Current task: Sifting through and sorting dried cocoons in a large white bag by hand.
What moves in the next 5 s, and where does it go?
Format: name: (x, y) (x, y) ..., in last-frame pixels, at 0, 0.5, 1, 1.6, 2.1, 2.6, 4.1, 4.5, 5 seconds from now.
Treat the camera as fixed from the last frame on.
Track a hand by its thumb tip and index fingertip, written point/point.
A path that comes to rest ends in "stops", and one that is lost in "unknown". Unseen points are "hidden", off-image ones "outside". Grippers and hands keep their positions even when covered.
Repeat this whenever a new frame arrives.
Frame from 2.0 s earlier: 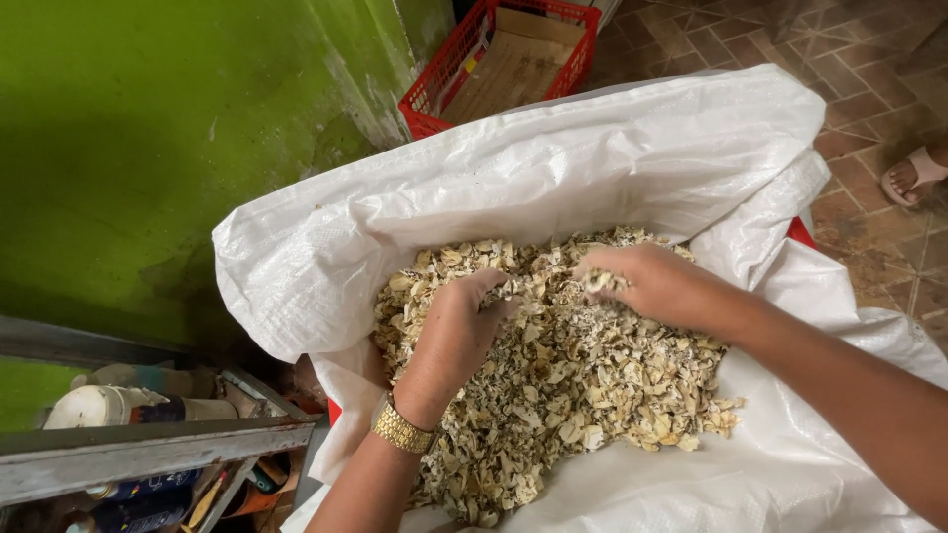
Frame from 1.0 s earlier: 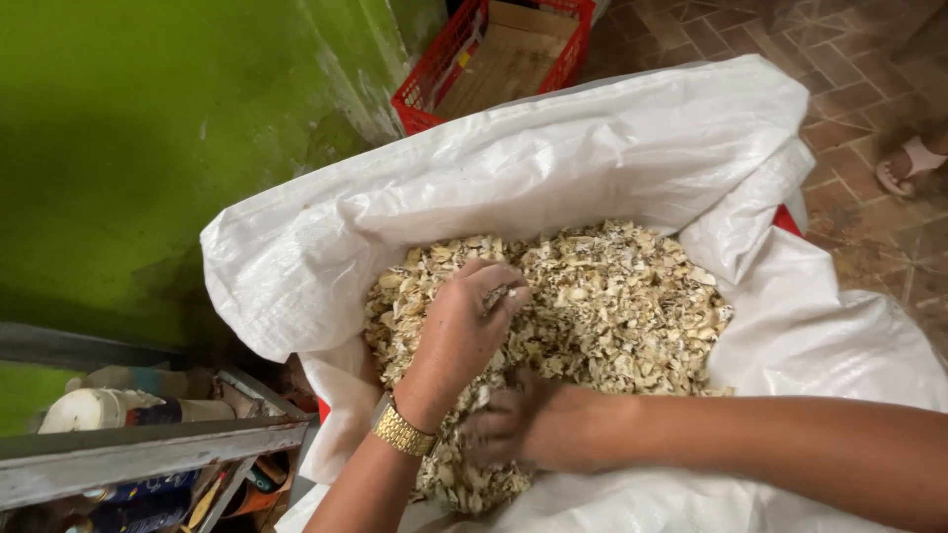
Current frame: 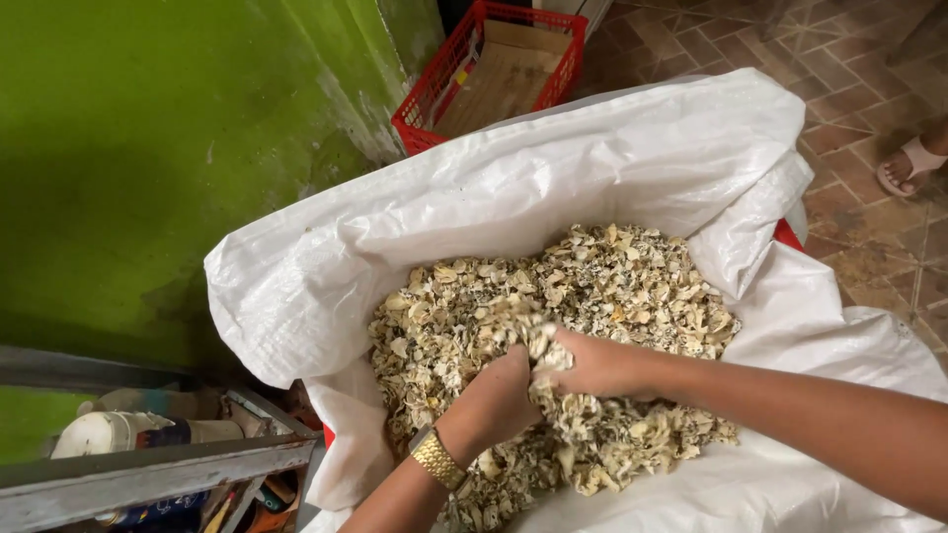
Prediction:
pile of dried cocoons: (539, 341) (542, 326) (546, 345) (551, 349) (551, 351) (552, 356) stops
left hand: (538, 419)/(529, 390) (516, 358)/(516, 316) (527, 307)/(516, 302) (527, 323)/(508, 306) (529, 328)/(494, 299) (518, 317)/(496, 305) (515, 318)/(519, 322) (503, 326)/(510, 308) (515, 305)/(508, 324)
right hand: (535, 378)/(547, 333) (582, 331)/(553, 278) (558, 281)/(559, 302) (563, 291)/(553, 299) (566, 285)/(546, 294) (570, 317)/(552, 303) (583, 268)/(567, 264) (591, 282)/(562, 268) (598, 276)/(574, 271)

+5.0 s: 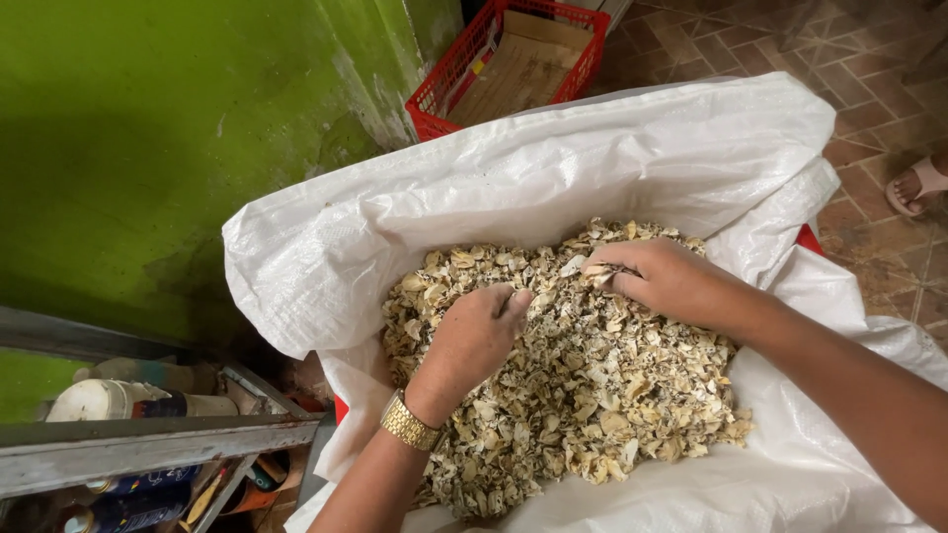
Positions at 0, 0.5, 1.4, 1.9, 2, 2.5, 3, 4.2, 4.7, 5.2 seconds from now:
pile of dried cocoons: (560, 355) (559, 357) (555, 344) (556, 331) (552, 335) (562, 356) (563, 350) (557, 346) (553, 328) (546, 333)
left hand: (529, 300)/(519, 318) (508, 309)/(512, 314) (503, 325)/(520, 336) (513, 316)/(507, 322) (495, 312)/(501, 310) (521, 319)/(519, 321) (509, 311)/(509, 312) (517, 350)/(521, 324) (508, 381)/(485, 405) (531, 459)/(502, 381)
right hand: (615, 276)/(590, 270) (611, 277)/(600, 283) (545, 448)/(531, 441) (581, 396)/(576, 397) (587, 380)/(573, 377) (579, 297)/(564, 290) (597, 285)/(590, 271) (526, 444)/(501, 459) (546, 418)/(503, 416) (569, 385)/(591, 343)

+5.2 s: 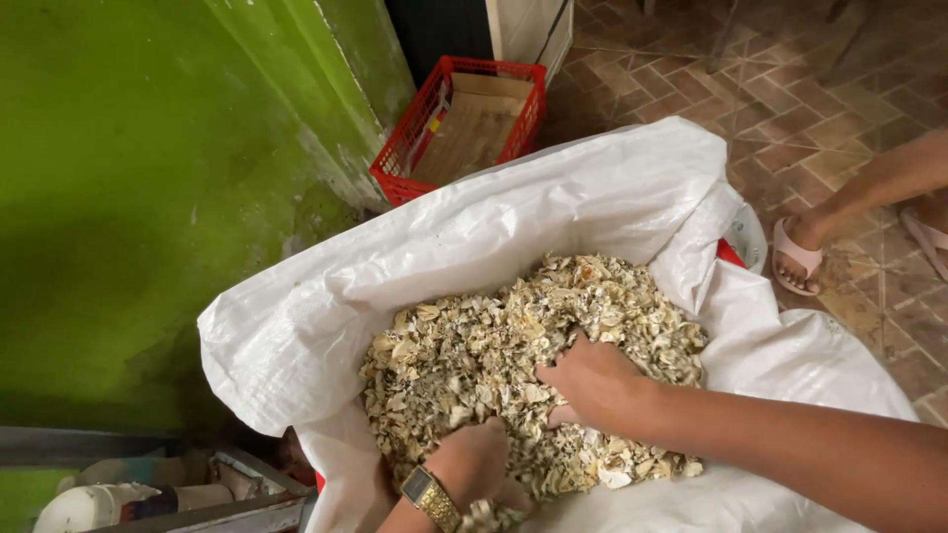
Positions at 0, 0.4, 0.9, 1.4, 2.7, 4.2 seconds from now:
pile of dried cocoons: (521, 376) (527, 366) (524, 359) (522, 352) (528, 390) (535, 398)
left hand: (524, 506)/(488, 430) (538, 464)/(514, 412) (520, 398)/(494, 362) (503, 357)/(508, 374) (479, 347)/(496, 342) (456, 317)/(454, 326)
right hand: (549, 425)/(565, 380) (547, 433)/(552, 430) (517, 392)/(527, 316) (519, 353)/(526, 319) (540, 322)/(527, 330) (518, 357)/(471, 348)

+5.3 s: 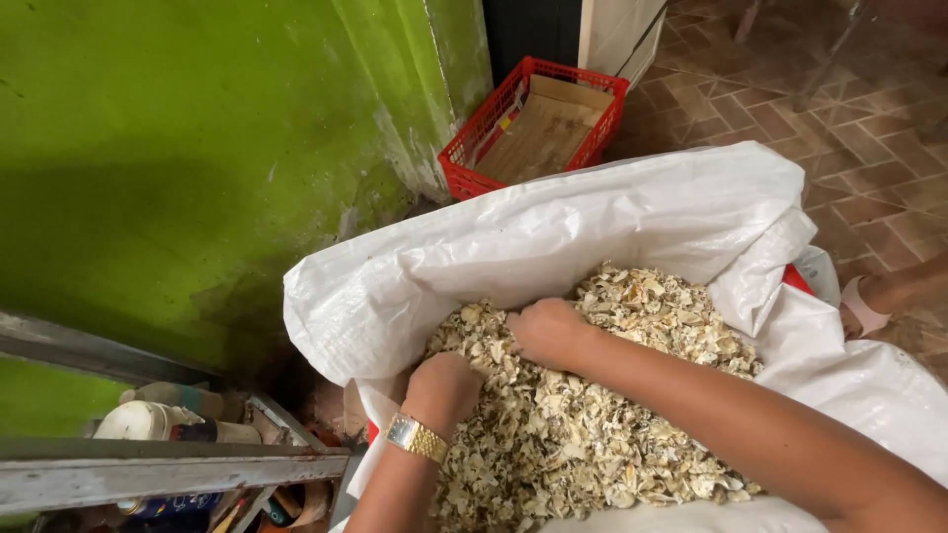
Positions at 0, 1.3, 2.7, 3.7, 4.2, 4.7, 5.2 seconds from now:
pile of dried cocoons: (566, 397) (569, 384) (574, 359) (562, 402) (564, 408) (580, 401) (561, 394)
left hand: (477, 374)/(462, 393) (544, 371)/(522, 354) (524, 334)/(494, 340) (517, 370)/(486, 382) (478, 385)/(477, 368) (487, 356)/(478, 337) (463, 410)/(456, 414)
right hand: (514, 347)/(520, 325) (532, 352)/(558, 357) (559, 337)/(580, 316) (560, 344)/(553, 352) (559, 348)/(546, 333) outside (526, 401)/(543, 392)

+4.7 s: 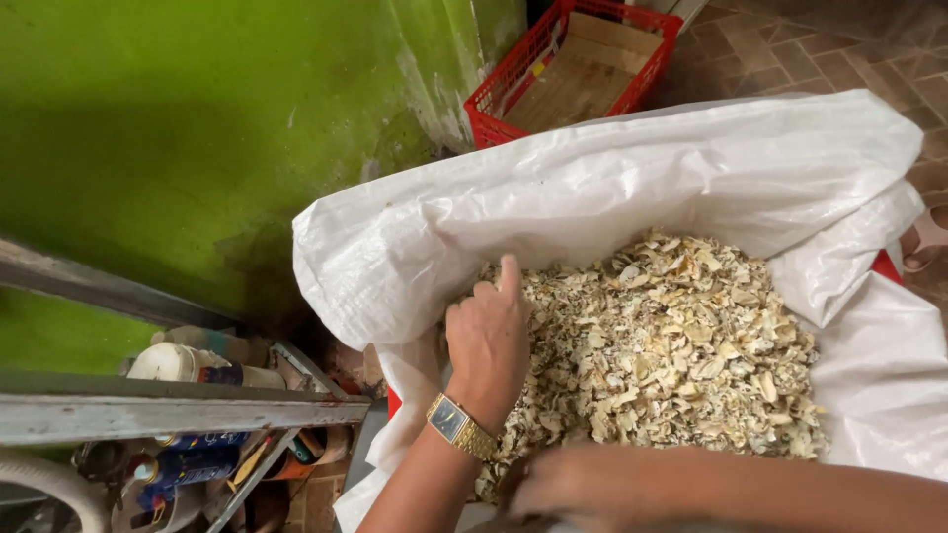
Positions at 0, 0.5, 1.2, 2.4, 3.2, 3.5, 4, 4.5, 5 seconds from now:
pile of dried cocoons: (615, 361) (591, 353) (606, 351) (617, 332) (616, 340) (626, 336) (610, 355) (612, 364) (629, 345)
left hand: (515, 310)/(507, 290) (486, 363)/(479, 367) (512, 419)/(490, 363) (578, 292)/(565, 258) (580, 319)/(600, 309) (584, 301)/(572, 313) (527, 287)/(523, 279) (523, 296)/(520, 276) (541, 284)/(529, 264)
right hand: (532, 525)/(510, 517) (557, 358)/(573, 350) (618, 386)/(664, 367) (580, 308)/(582, 250) (599, 289)/(583, 280) (606, 284)/(590, 263) (624, 312)/(601, 265) (611, 322)/(593, 303) (510, 483)/(481, 475)

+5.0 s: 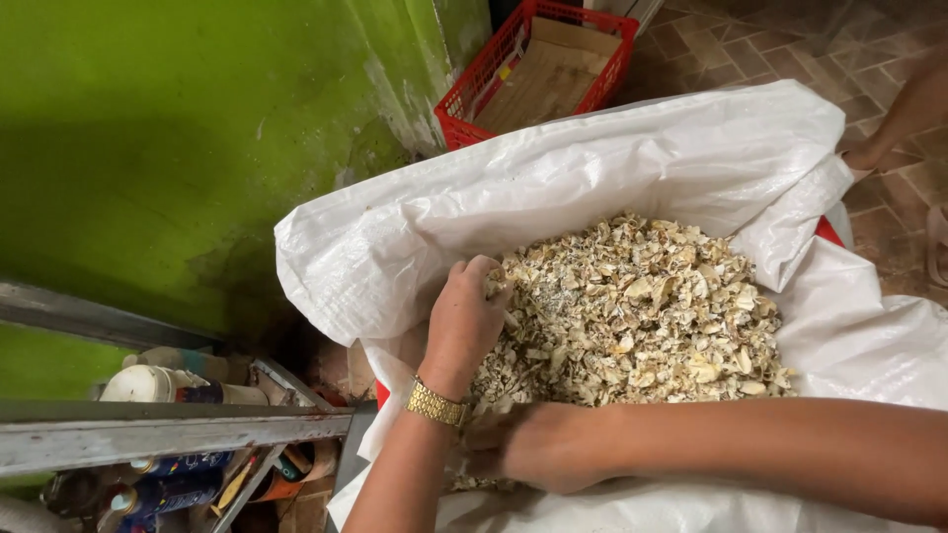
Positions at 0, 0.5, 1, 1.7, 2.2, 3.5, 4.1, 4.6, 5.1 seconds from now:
pile of dried cocoons: (598, 341) (599, 312) (591, 330) (598, 326) (592, 332) (556, 311) (584, 307) (577, 295) (581, 303)
left hand: (511, 287)/(499, 269) (516, 302)/(497, 278) (491, 324)/(481, 330) (520, 347)/(519, 377) (571, 472)/(545, 414) (490, 332)/(514, 318) (455, 318)/(472, 314) (498, 351)/(480, 273) (508, 354)/(487, 303)
right hand: (492, 485)/(463, 479) (567, 376)/(560, 381) (615, 459)/(581, 456) (660, 433)/(682, 426) (650, 440)/(663, 416) (567, 314)/(564, 323) (548, 398)/(548, 400) (596, 350)/(539, 330) (575, 348)/(544, 330)

